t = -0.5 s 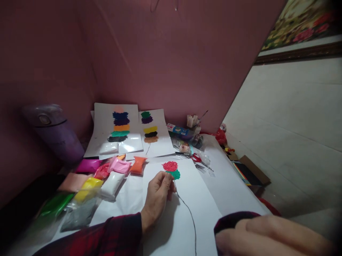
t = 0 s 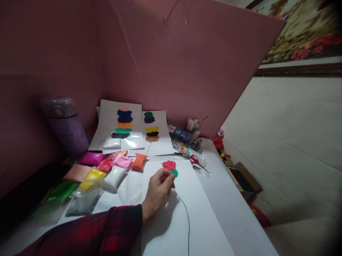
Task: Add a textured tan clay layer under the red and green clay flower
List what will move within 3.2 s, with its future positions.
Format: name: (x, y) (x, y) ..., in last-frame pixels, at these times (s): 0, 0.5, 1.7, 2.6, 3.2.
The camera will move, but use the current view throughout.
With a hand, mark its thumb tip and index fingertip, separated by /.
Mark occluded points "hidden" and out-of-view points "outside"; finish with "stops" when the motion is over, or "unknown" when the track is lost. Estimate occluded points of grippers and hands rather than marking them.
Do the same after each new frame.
left hand: (175, 174)/(172, 181) (170, 169)/(170, 174) (171, 173)/(169, 175) (171, 173)/(169, 178) (164, 167)/(165, 175)

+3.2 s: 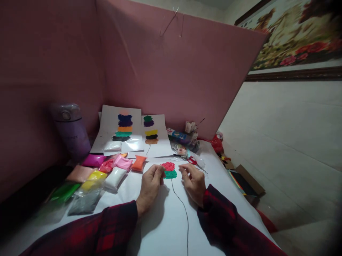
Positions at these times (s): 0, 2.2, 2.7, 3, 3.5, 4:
right hand: (182, 167)/(179, 168) (230, 151)/(220, 157) (237, 146)/(232, 148) (220, 136)/(216, 143) (196, 142)/(191, 151) (184, 161)/(186, 167)

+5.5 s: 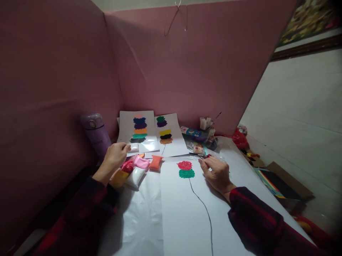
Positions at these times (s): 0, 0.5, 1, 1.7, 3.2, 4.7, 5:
pink clay bag: (142, 163) (142, 163) (148, 154) (183, 183) (146, 167) stops
left hand: (130, 148)/(131, 151) (136, 158)/(131, 164) (140, 149)/(139, 154) (177, 177)/(174, 183) (135, 158)/(132, 161) (139, 159)/(135, 163) (140, 157)/(137, 162)
right hand: (200, 162)/(202, 168) (201, 161)/(203, 169) (199, 161)/(200, 168) (178, 193)/(180, 186) (203, 163)/(199, 163) (196, 168)/(193, 171) (197, 167)/(195, 170)

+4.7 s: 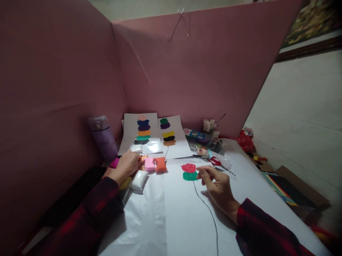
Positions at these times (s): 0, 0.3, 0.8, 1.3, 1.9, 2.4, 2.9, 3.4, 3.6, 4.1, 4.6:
light orange clay bag: (143, 158) (144, 157) (142, 153) (137, 147) (146, 153) (140, 158) stops
tan clay bag: (142, 166) (142, 166) (142, 166) (142, 166) hidden hidden (143, 165) (171, 164) (158, 163) (186, 179) (186, 187)
left hand: (143, 160)/(139, 165) (144, 159)/(140, 164) (138, 151)/(136, 156) (132, 143)/(130, 151) (138, 162)/(140, 163) (144, 165)/(138, 170) (138, 156)/(136, 159) (165, 161)/(168, 161) (155, 161)/(156, 165) (184, 182)/(182, 183) (188, 176)/(187, 177)
right hand: (200, 170)/(198, 173) (201, 169)/(199, 172) (201, 168)/(199, 172) (201, 169)/(199, 172) (200, 170)/(198, 173) (200, 171)/(198, 173) (200, 171)/(198, 173) (200, 171)/(198, 173) (200, 172)/(197, 173) (194, 182)/(191, 175) (192, 177)/(196, 182)

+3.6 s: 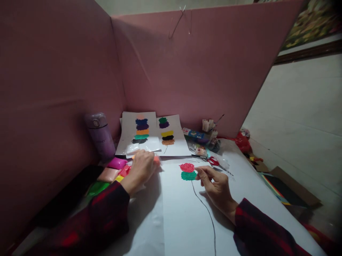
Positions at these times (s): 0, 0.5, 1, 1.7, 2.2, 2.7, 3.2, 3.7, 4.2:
tan clay bag: (156, 162) (185, 179) (185, 187) (178, 193) (176, 192) (187, 170) (205, 162) (204, 163) (202, 161)
left hand: (153, 160)/(154, 165) (182, 181)/(180, 182) (186, 175)/(186, 177) (183, 176)/(180, 185) (182, 177)/(179, 184) (172, 169)/(176, 168) (156, 153)/(158, 155) (159, 166)/(162, 172) (172, 173)/(172, 177)
right hand: (199, 171)/(196, 173) (192, 182)/(189, 174) (190, 177)/(194, 182) (190, 180)/(187, 185) (189, 182)/(188, 188) (202, 170)/(203, 176) (212, 164)/(211, 166) (210, 165)/(208, 168) (206, 167)/(204, 171)

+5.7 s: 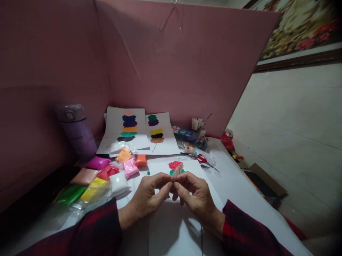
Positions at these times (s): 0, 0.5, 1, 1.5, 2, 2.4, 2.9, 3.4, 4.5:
tan clay bag: (177, 173) (176, 173) (177, 176) (174, 177) (172, 179) (165, 178) (164, 175) (167, 181) (166, 181)
left hand: (172, 185)/(176, 188) (172, 185)/(178, 187) (169, 190)/(174, 192) (161, 184)/(161, 190) (164, 186)/(163, 193) (166, 197)/(170, 202) (158, 168)/(159, 160) (164, 167)/(164, 175) (163, 167)/(163, 175)
right hand: (175, 184)/(174, 186) (174, 184)/(174, 186) (175, 188)/(175, 193) (181, 191)/(178, 194) (180, 189)/(170, 181) (178, 190)/(165, 177) (181, 183)/(172, 174) (179, 188)/(168, 179) (174, 185)/(165, 178)

